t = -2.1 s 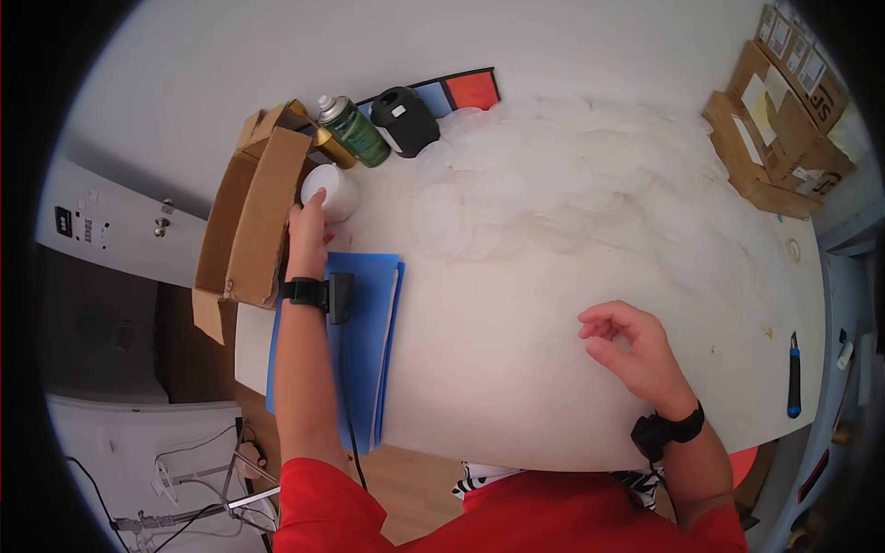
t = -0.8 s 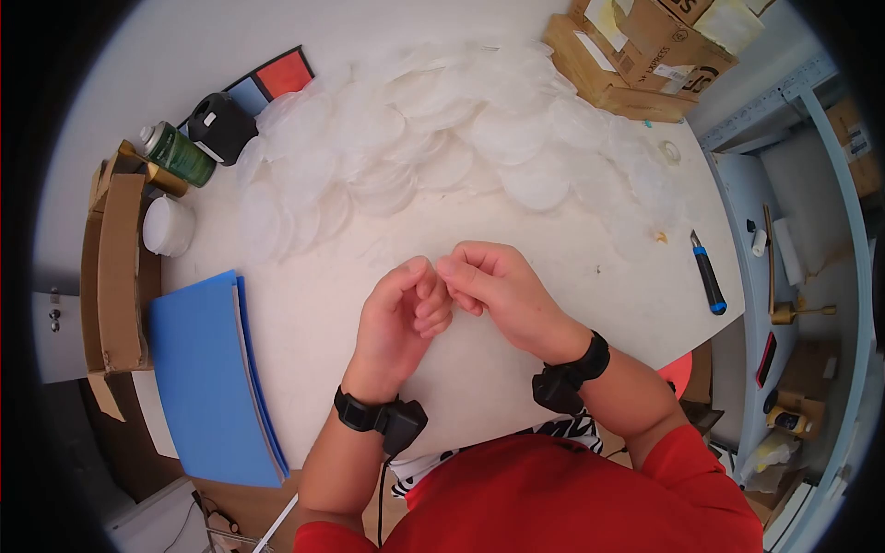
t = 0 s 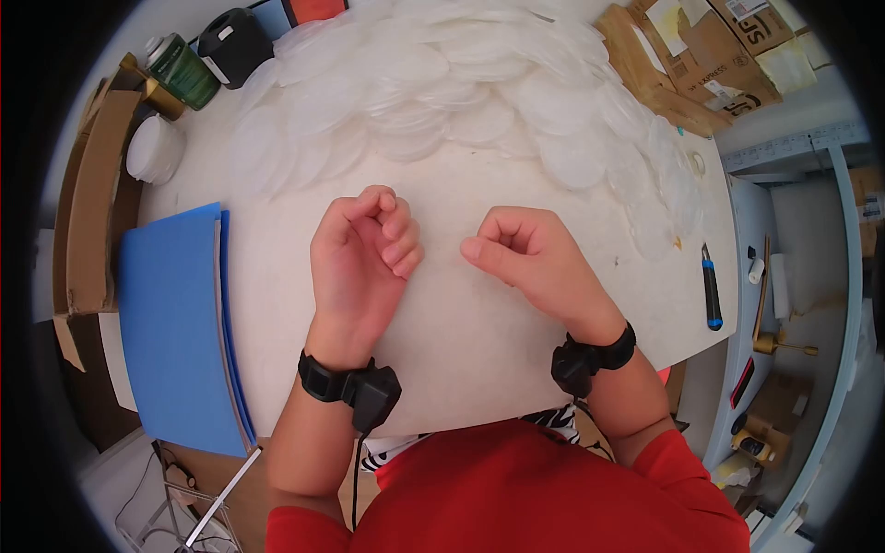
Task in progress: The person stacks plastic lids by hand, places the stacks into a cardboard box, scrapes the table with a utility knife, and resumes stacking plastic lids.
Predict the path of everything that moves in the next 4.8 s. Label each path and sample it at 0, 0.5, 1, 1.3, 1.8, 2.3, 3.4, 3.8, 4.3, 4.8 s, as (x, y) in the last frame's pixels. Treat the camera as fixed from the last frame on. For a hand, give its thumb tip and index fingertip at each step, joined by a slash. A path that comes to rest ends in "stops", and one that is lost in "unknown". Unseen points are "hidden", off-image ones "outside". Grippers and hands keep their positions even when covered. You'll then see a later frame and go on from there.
left hand: (365, 192)/(379, 207) (376, 192)/(393, 209) (378, 191)/(396, 209) (382, 195)/(399, 202) (393, 193)/(409, 195) (399, 186)/(415, 188) (364, 189)/(375, 214) (355, 180)/(380, 219) (351, 175)/(377, 214) (350, 174)/(376, 211)
right hand: (464, 246)/(488, 267) (504, 193)/(516, 230) (463, 270)/(487, 288) (482, 229)/(497, 255) (492, 216)/(503, 242) (493, 220)/(502, 244) (523, 185)/(522, 213) (588, 157)/(571, 157) (641, 197)/(627, 186) (625, 202)/(619, 218)

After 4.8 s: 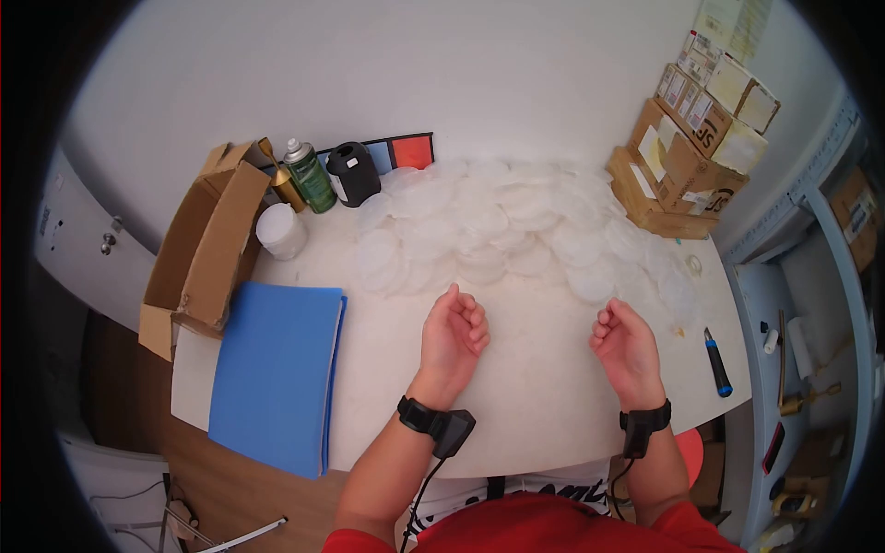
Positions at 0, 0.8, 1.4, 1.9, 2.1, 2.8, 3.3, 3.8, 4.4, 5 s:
left hand: (453, 284)/(467, 307) (458, 292)/(472, 302) (488, 299)/(497, 297) (483, 296)/(490, 302) (425, 274)/(434, 292) (415, 272)/(422, 289) (417, 273)/(425, 291) (425, 273)/(431, 291) stops
right hand: (617, 299)/(614, 310) (547, 302)/(545, 313) (552, 305)/(550, 319) (550, 306)/(550, 320) (551, 305)/(551, 319) (540, 312)/(540, 325) (538, 313)/(534, 323) (544, 308)/(541, 318) stops

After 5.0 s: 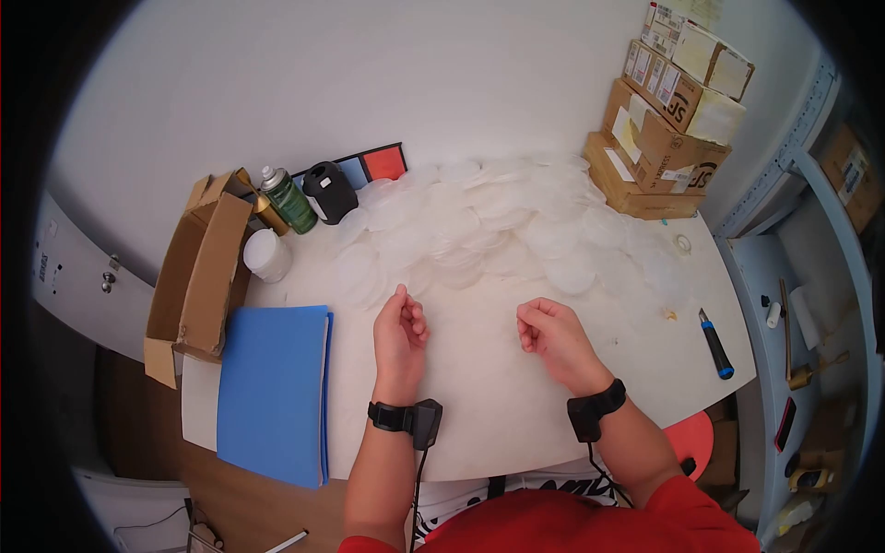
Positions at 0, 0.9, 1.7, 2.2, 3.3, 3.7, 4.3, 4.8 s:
translucent round plastic lid: (570, 272) (567, 280) (553, 283) (554, 282) (566, 290) stops
left hand: (398, 287)/(406, 304) (401, 287)/(408, 303) (403, 288)/(411, 304) (406, 288)/(413, 304) (408, 287)/(414, 304) (403, 291)/(412, 303) (416, 295)/(421, 286) (420, 297)/(424, 294)
right hand: (521, 309)/(521, 319) (559, 286)/(564, 272) (548, 293)/(548, 276) (551, 292)/(549, 277) (542, 291)/(533, 295) (545, 290)/(536, 295) (584, 272)/(587, 267) (583, 277)/(592, 266)

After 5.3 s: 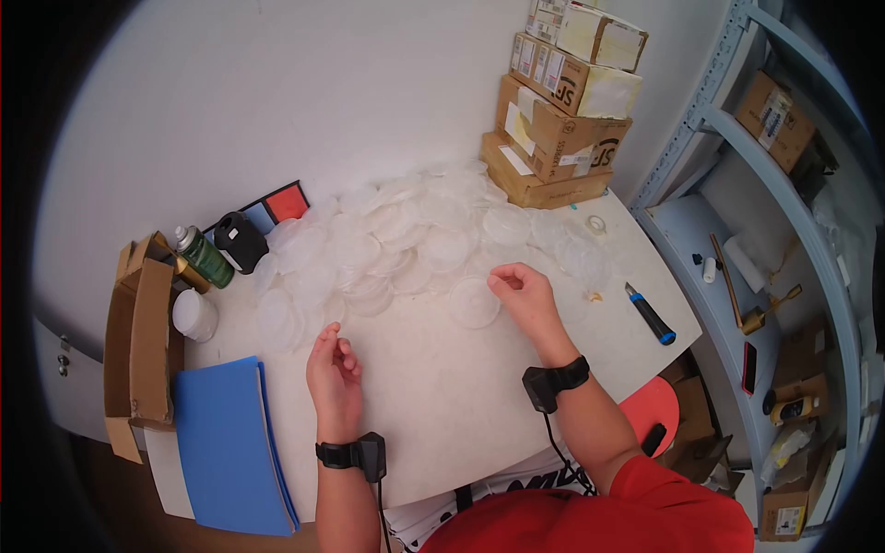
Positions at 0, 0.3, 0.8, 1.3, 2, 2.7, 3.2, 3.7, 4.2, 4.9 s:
translucent round plastic lid: (474, 303) (474, 304) (471, 305) (468, 309) (468, 310) (468, 311) (465, 313) (465, 311) (464, 314) (462, 318)
translucent round plastic lid: (474, 303) (474, 304) (471, 305) (468, 309) (468, 310) (468, 311) (465, 313) (465, 311) (464, 314) (462, 318)

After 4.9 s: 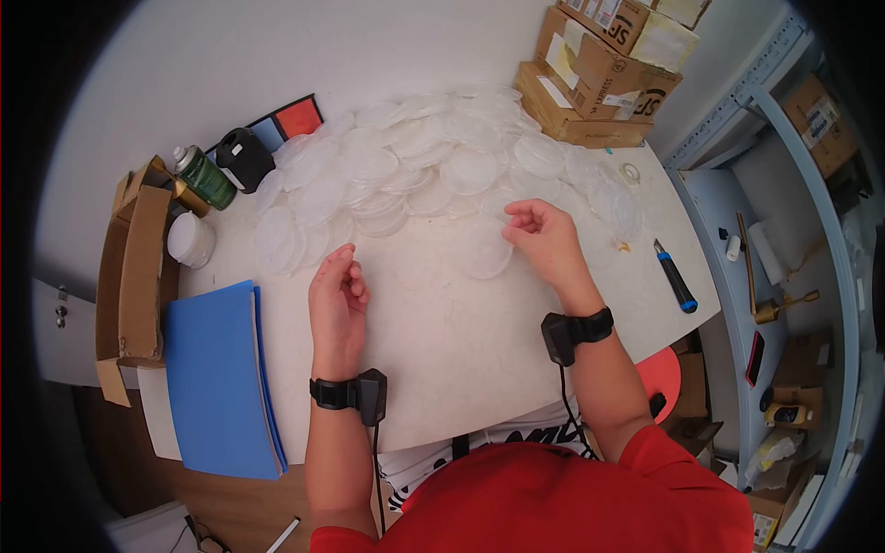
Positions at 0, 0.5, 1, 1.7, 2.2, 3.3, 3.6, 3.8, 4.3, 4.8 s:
translucent round plastic lid: (483, 249) (442, 280) (440, 286) (444, 295) (446, 294) (438, 296) (455, 288) (482, 241) (449, 279) (443, 277)
translucent round plastic lid: (483, 249) (441, 281) (438, 286) (441, 295) (443, 295) (433, 295) (411, 277) (414, 262) (445, 283) (444, 278)
left hand: (344, 250)/(353, 245) (401, 261)/(423, 262) (412, 270)/(423, 274) (424, 281)/(430, 291) (426, 278)/(432, 286) (406, 269)/(414, 279) (372, 256)/(387, 261) (368, 254)/(390, 250) (404, 266)/(423, 272) (418, 267)/(425, 262)
right hand: (506, 233)/(508, 213) (467, 257)/(464, 238) (467, 264)/(458, 245) (468, 271)/(452, 258) (467, 271)/(453, 257) (463, 280)/(452, 267) (475, 270)/(468, 253) (508, 223)/(506, 206) (469, 253)/(467, 239) (472, 244)/(472, 234)

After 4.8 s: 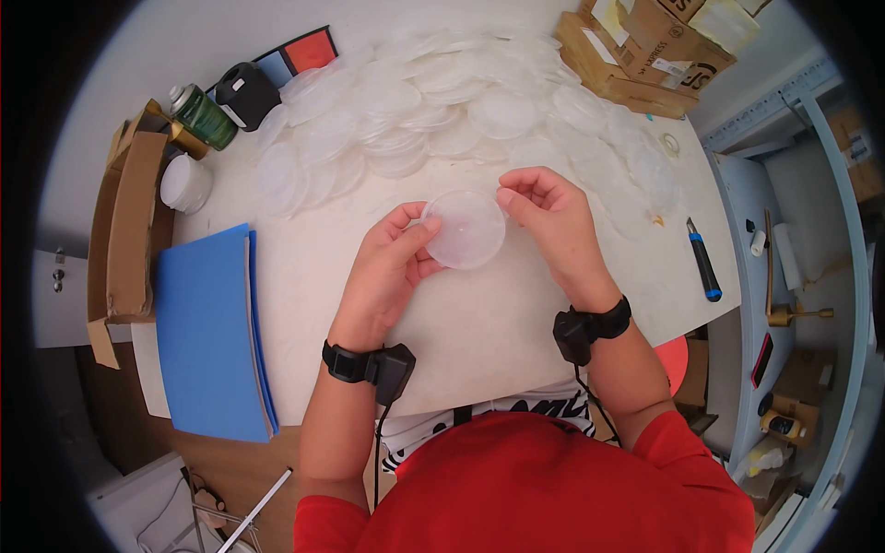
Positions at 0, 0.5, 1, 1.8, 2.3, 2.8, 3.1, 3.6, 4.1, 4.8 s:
translucent round plastic lid: (465, 228) (457, 223) (443, 238) (432, 226) (432, 224) (437, 226) (454, 235) (458, 233) (465, 239) (466, 246)
translucent round plastic lid: (465, 229) (457, 223) (443, 238) (432, 226) (432, 224) (437, 226) (454, 235) (458, 234) (465, 240) (466, 247)
translucent round plastic lid: (536, 159) (536, 159) (536, 159) (534, 168) (509, 187) (473, 219) (455, 231) (457, 232) (466, 238) (467, 245)
left hand: (436, 215)/(445, 210) (424, 211)/(435, 205) (438, 222)/(449, 216) (417, 215)/(431, 200) (416, 216)/(429, 198) (401, 196)/(435, 195) (408, 196)/(449, 203) (452, 228)/(461, 210) (453, 233)/(466, 215) (447, 226)/(466, 221)
right hand: (501, 194)/(502, 183) (486, 217)/(482, 192) (544, 173)/(558, 163) (538, 184)/(549, 172) (539, 183)/(542, 179) (512, 201)/(511, 188) (491, 214)/(490, 200) (498, 209)/(500, 197) (488, 215)/(482, 208) (483, 224)/(483, 217)

